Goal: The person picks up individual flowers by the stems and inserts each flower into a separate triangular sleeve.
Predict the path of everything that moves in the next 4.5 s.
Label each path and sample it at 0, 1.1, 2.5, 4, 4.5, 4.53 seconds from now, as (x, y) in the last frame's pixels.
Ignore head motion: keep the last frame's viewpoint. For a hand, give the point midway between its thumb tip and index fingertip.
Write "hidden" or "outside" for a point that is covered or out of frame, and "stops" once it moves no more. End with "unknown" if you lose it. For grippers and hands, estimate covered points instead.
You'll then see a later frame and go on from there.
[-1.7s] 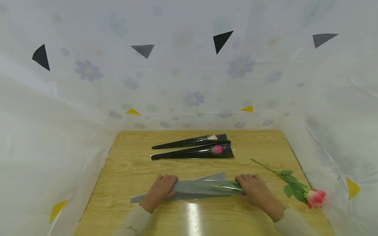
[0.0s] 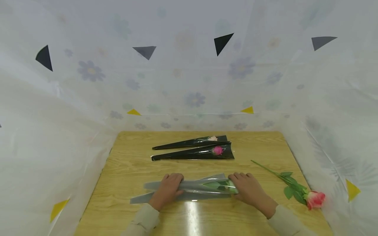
pale green rose in gray sleeve: (204, 186) (205, 189) (209, 184) (202, 181) (192, 179) (192, 179)
left hand: (185, 187) (209, 188) (174, 187) (187, 186) (179, 184) (179, 184)
right hand: (233, 188) (213, 188) (243, 185) (235, 179) (241, 172) (241, 172)

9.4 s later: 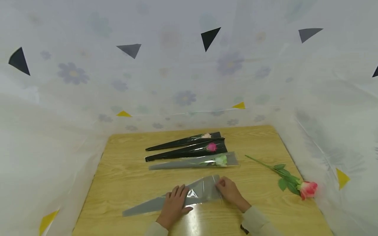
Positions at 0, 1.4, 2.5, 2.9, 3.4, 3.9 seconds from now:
gray triangular sleeve: (189, 194) (195, 192) (196, 196) stops
left hand: (192, 198) (193, 193) (194, 194) (199, 194) stops
right hand: (218, 184) (227, 177) (217, 195) (213, 194) (212, 196) (208, 202)

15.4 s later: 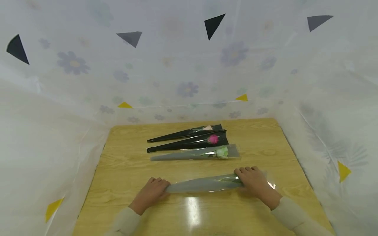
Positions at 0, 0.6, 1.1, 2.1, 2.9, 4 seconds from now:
gray triangular sleeve: (213, 184) (203, 185) (195, 181) (198, 182) (213, 185) (210, 182)
coral pink rose with leafy stem: (232, 180) (212, 179) (211, 173) (204, 178) (222, 181) (221, 177)
left hand: (172, 190) (208, 184) (200, 181) (204, 183) (203, 188) (185, 180)
right hand: (238, 182) (217, 182) (239, 163) (239, 158) (228, 185) (227, 181)

